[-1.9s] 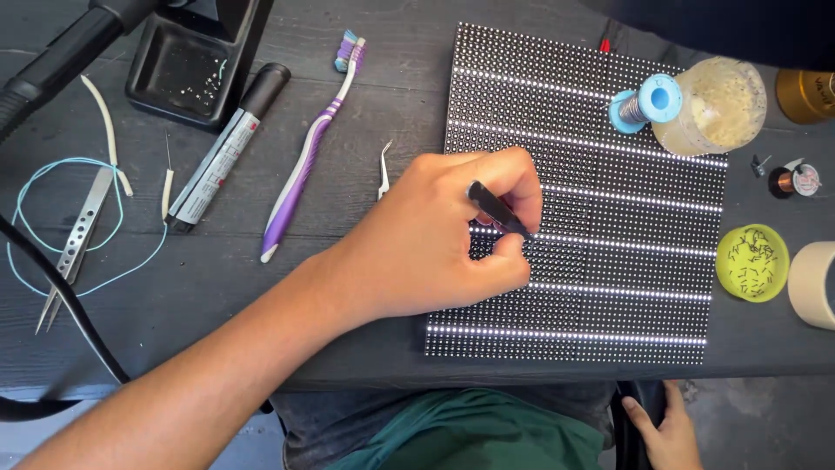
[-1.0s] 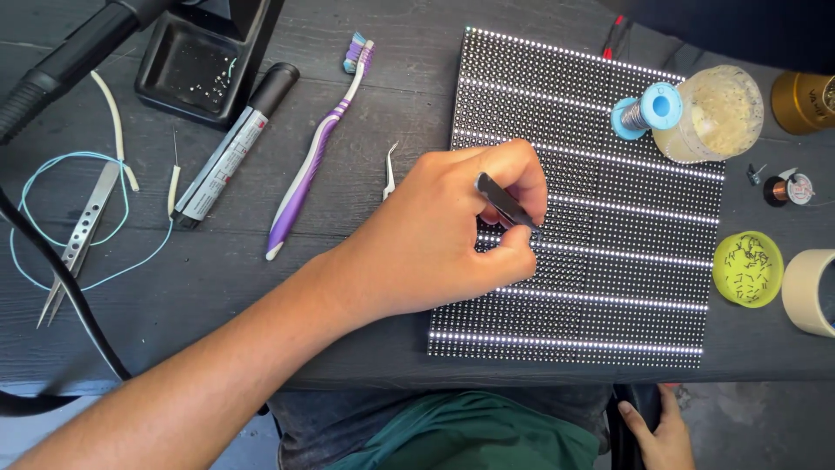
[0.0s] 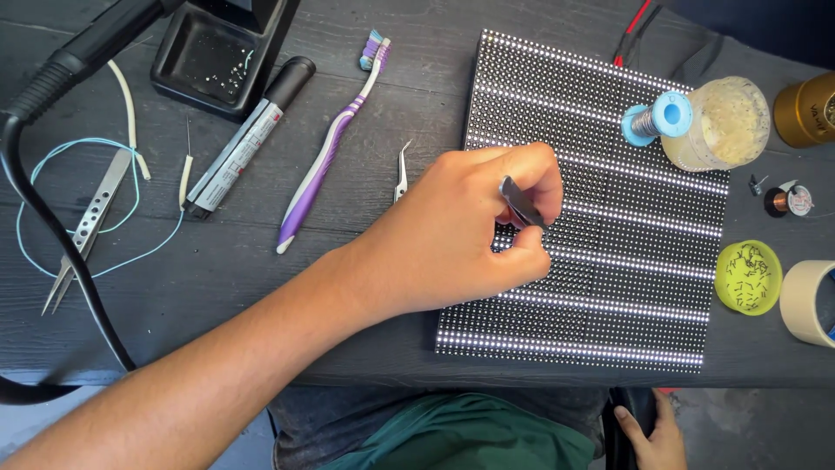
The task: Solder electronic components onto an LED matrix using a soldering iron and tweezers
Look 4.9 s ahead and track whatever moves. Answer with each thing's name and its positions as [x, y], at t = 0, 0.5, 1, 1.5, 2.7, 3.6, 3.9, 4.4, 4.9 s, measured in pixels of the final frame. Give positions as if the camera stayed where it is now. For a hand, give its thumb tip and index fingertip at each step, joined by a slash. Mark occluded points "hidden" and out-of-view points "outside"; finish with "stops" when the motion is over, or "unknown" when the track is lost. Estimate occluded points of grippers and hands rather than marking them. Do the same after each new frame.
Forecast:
black curved tweezers: [523, 204] [525, 203] [525, 206] [527, 208] [525, 203] [422, 168] [389, 156] [339, 200] [359, 208]
left hand: [524, 234]/[536, 220] [524, 236]/[536, 222] [523, 240]/[535, 226] [524, 241]/[530, 231] [524, 239]/[536, 225] [570, 135]/[555, 127] [507, 189]/[537, 152] [413, 259]/[433, 230] [442, 297]/[449, 267]
right hand: [621, 407]/[646, 384] [620, 405]/[647, 383] [622, 407]/[646, 383] [621, 408]/[647, 384] [622, 407]/[647, 384] [631, 408]/[653, 384] [667, 429]/[671, 406] outside [832, 238]/outside

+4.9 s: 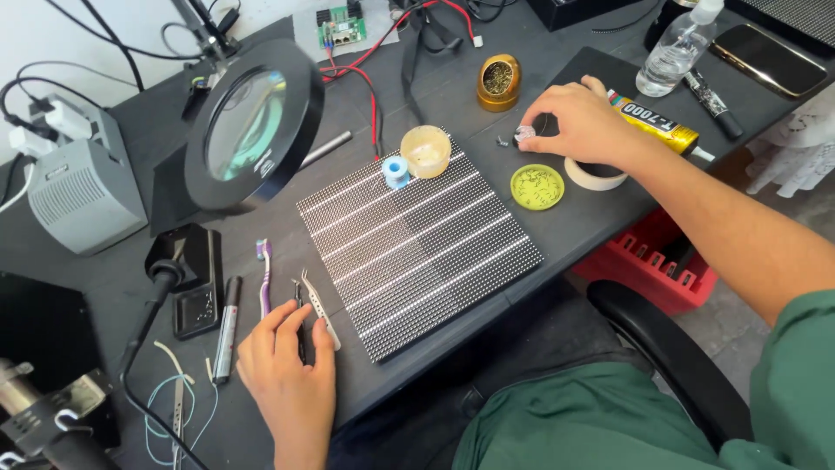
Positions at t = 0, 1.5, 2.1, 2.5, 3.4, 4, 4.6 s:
small copper wire spool: [524, 137] [393, 395] [388, 387] [413, 367] [414, 381] [421, 379] [424, 370]
left hand: [319, 325]/[306, 310] [369, 414]/[377, 384] [364, 416]/[352, 393] [392, 428]/[362, 389] [388, 406]/[382, 419] [408, 404]/[403, 416] [416, 399]/[413, 414]
right hand: [521, 147]/[527, 136] [404, 384]/[399, 382] [395, 405]/[386, 369] [396, 384]/[385, 361] [404, 396]/[388, 374] [418, 398]/[405, 380] [425, 378]/[428, 366]

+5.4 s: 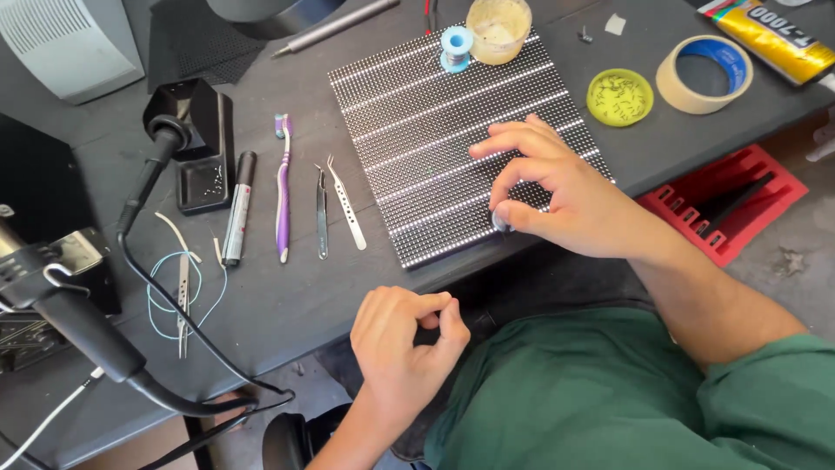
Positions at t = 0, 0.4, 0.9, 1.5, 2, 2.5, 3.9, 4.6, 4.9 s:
blue solder spool: [455, 48] [455, 48] [455, 48] [455, 48] [460, 65] [512, 304] [612, 255] [550, 253] [553, 263]
black soldering iron: [153, 170] [153, 170] [153, 170] [153, 170] [153, 170] [153, 170] [156, 197] [387, 279] [381, 271]
left hand: [444, 296]/[446, 310] [424, 259]/[428, 263] [431, 253]/[433, 256] [436, 253]/[438, 258] [433, 270]/[437, 277] [479, 342]/[467, 311] [149, 218]/[139, 203] [382, 247]/[374, 243] [371, 238]/[366, 227]
right hand: [495, 209]/[496, 215] [485, 194]/[480, 194] [520, 198]/[510, 184] [528, 186]/[532, 159] [467, 70]/[437, 39] [498, 346]/[468, 307] [605, 264]/[627, 233] [529, 242]/[544, 228] [527, 251]/[544, 233]

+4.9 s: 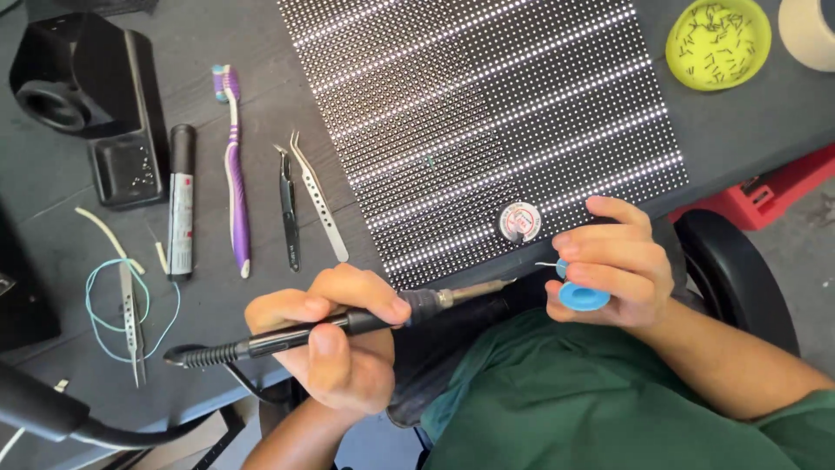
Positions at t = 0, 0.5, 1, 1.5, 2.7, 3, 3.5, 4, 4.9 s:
black curved tweezers: [288, 210] [288, 210] [288, 210] [288, 210] [288, 210] [288, 210] [288, 210] [288, 210] [240, 226]
blue solder spool: [579, 285] [565, 279] [555, 272] [551, 271] [556, 277] [580, 289] outside outside [705, 12]
black soldering iron: [352, 322] [346, 313] [345, 308] [349, 309] [352, 310] [360, 304] [358, 309] [356, 313] [350, 320]
left hand: [323, 329]/[315, 310] [320, 319]/[308, 288] [323, 306]/[317, 286] [325, 309]/[321, 286] [325, 313]/[322, 290] [331, 316]/[327, 294] [309, 345]/[309, 322] [287, 365]/[296, 344] [291, 374]/[298, 351]
right hand: [550, 286]/[577, 271] [542, 290]/[570, 275] [532, 282]/[560, 281] [530, 282]/[554, 283] [534, 291]/[567, 279] [547, 306]/[576, 272] outside unknown

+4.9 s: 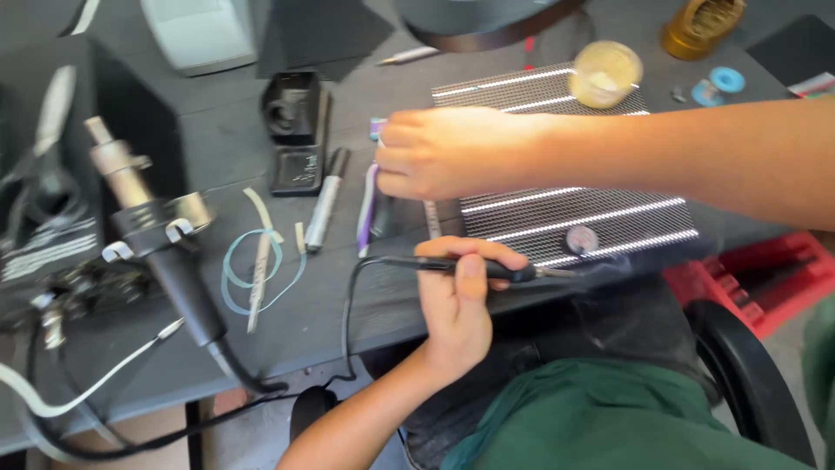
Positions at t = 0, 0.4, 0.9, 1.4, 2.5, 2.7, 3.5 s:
black curved tweezers: [382, 209] [494, 220] [655, 235] [640, 231] stops
black soldering iron: [472, 268] [476, 255] [489, 237] stops
left hand: [468, 258]/[468, 250] [467, 250]/[467, 244] [474, 233]/[468, 226] [472, 228]/[469, 221] stops
right hand: [403, 168]/[413, 178] [633, 170]/[614, 158] [643, 226]/[625, 228] [628, 218]/[614, 220] [620, 224]/[610, 222] stops

